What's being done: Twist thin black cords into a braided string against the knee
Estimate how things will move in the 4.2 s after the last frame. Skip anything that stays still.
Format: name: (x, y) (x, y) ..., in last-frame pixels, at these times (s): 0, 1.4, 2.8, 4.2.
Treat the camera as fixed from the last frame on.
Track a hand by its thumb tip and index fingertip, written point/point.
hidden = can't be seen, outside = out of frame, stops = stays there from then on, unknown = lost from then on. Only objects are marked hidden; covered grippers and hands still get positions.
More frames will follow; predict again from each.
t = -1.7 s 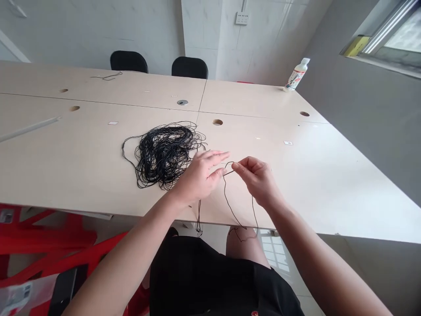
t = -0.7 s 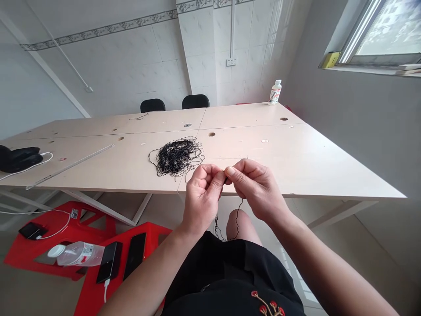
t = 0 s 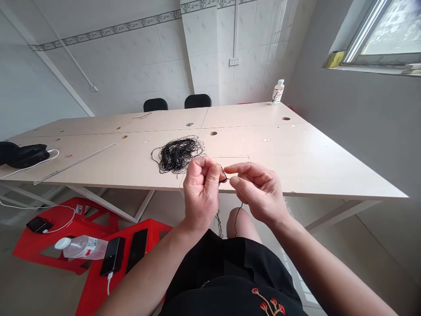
thin black cord: (224, 176) (257, 165) (258, 188) (246, 198)
left hand: (219, 164)/(217, 170) (254, 166)/(256, 164) (252, 188)/(254, 194) (250, 192)/(250, 192)
right hand: (230, 179)/(226, 176) (262, 166)/(263, 175) (311, 210)/(298, 186) (252, 191)/(249, 189)

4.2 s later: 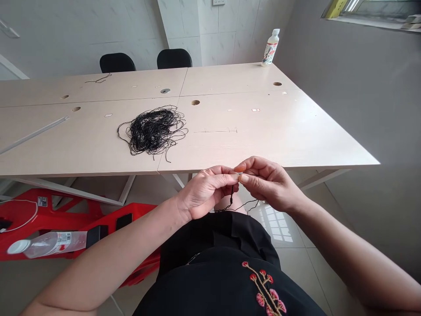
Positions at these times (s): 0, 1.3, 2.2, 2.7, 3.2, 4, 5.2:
thin black cord: (234, 185) (206, 157) (195, 133) (196, 134) (196, 133) (191, 130) (164, 203)
left hand: (239, 178)/(239, 177) (197, 159)/(197, 159) (186, 134)/(186, 137) (187, 135)/(186, 137) (187, 134)/(188, 137) (178, 123)/(187, 122) (143, 207)/(160, 161)
right hand: (241, 178)/(238, 174) (216, 157)/(219, 162) (202, 134)/(205, 137) (204, 134)/(205, 137) (204, 133)/(206, 136) (196, 126)/(200, 132) (175, 191)/(183, 199)

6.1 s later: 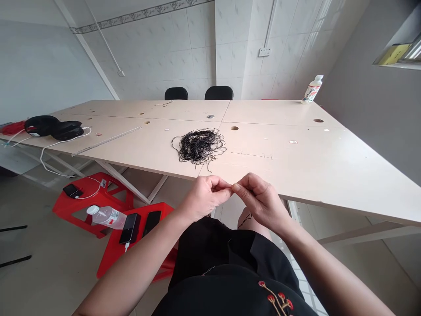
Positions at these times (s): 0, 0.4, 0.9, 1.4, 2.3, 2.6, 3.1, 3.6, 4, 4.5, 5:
thin black cord: (232, 188) (229, 177) (228, 175) (233, 174) (243, 182) (271, 202) (266, 234) (267, 216) (265, 202) (259, 197) (256, 196)
left hand: (237, 191)/(234, 191) (228, 175)/(226, 177) (222, 167)/(217, 168) (224, 168)/(221, 172) (229, 181)/(227, 183) (246, 214)/(251, 215) (259, 229)/(253, 237) (264, 216)/(265, 222) (258, 191)/(261, 196) (253, 185)/(253, 192) (251, 186)/(250, 192)
right hand: (234, 187)/(241, 195) (232, 188)/(237, 194) (235, 186)/(241, 195) (244, 184)/(251, 192) (266, 181)/(261, 191) (302, 189)/(300, 196) (316, 239)/(321, 239) (266, 221)/(264, 221) (264, 208)/(273, 216) (262, 208)/(263, 216) (259, 209)/(261, 215)

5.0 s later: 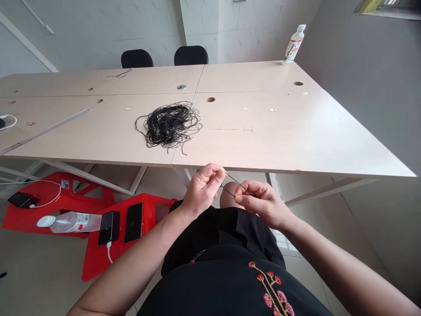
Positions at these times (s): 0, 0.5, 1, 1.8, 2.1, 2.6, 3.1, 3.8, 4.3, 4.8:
thin black cord: (233, 183) (232, 185) (240, 206) (247, 226) (249, 219) (251, 216) (240, 209) (234, 202) (233, 199) (233, 195)
left hand: (226, 172)/(226, 178) (227, 176)/(226, 181) (233, 197)/(231, 202) (241, 227)/(237, 229) (241, 226)/(237, 226) (241, 219)/(238, 221) (239, 210)/(236, 211) (234, 206)/(230, 204) (232, 202)/(229, 201) (233, 197)/(228, 197)
right hand: (236, 197)/(239, 202) (236, 198)/(240, 203) (248, 212)/(254, 217) (255, 227)/(260, 228) (262, 216)/(268, 219) (262, 204)/(262, 191) (238, 191)/(241, 177) (230, 181)/(235, 174) (227, 178)/(231, 180) (227, 176)/(232, 183)

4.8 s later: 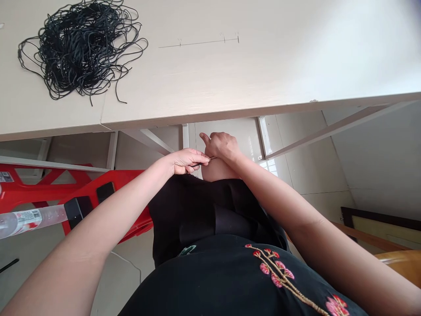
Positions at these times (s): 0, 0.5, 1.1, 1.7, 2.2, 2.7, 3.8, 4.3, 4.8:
thin black cord: (212, 159) (214, 158) (213, 158) (213, 158) (213, 154) (214, 152) (217, 152) (224, 150) (225, 147)
left hand: (211, 162)/(206, 163) (209, 165)/(211, 162) (209, 167)/(212, 163) (204, 167)/(208, 161) (204, 162)/(208, 157) (206, 159)/(211, 154) (214, 160)/(212, 154) (226, 153)/(226, 155) (225, 151)/(227, 153)
right hand: (201, 135)/(211, 143) (203, 132)/(213, 142) (203, 132)/(214, 143) (203, 131)/(215, 141) (202, 125)/(213, 139) (206, 121)/(214, 138) (211, 121)/(215, 137) (228, 118)/(218, 123) (235, 119)/(221, 118)

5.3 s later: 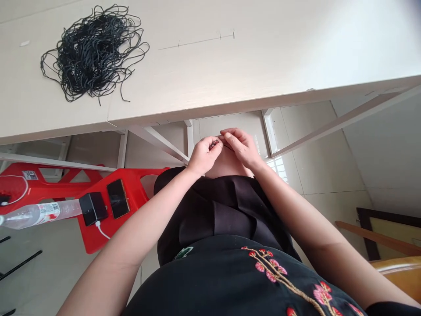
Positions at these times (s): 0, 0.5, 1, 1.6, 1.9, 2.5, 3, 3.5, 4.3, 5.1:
thin black cord: (222, 141) (224, 167) (226, 184) (219, 184) (220, 176) (209, 189) (209, 186) (213, 179) (206, 185) (209, 191)
left hand: (221, 144)/(222, 147) (203, 166)/(209, 161) (201, 178)/(206, 160) (213, 189)/(218, 167) (207, 186)/(207, 157) (201, 195)/(208, 176) (199, 185)/(204, 185) (207, 184)/(211, 176) (203, 189)/(205, 174) (203, 196)/(206, 185)
right hand: (226, 132)/(222, 134) (247, 172)/(245, 171) (253, 176)/(253, 175) (224, 189)/(224, 195) (234, 171)/(232, 170) (217, 185)/(221, 206) (222, 192)/(221, 198) (223, 183)/(218, 193) (221, 186)/(218, 193) (217, 191)/(217, 198)

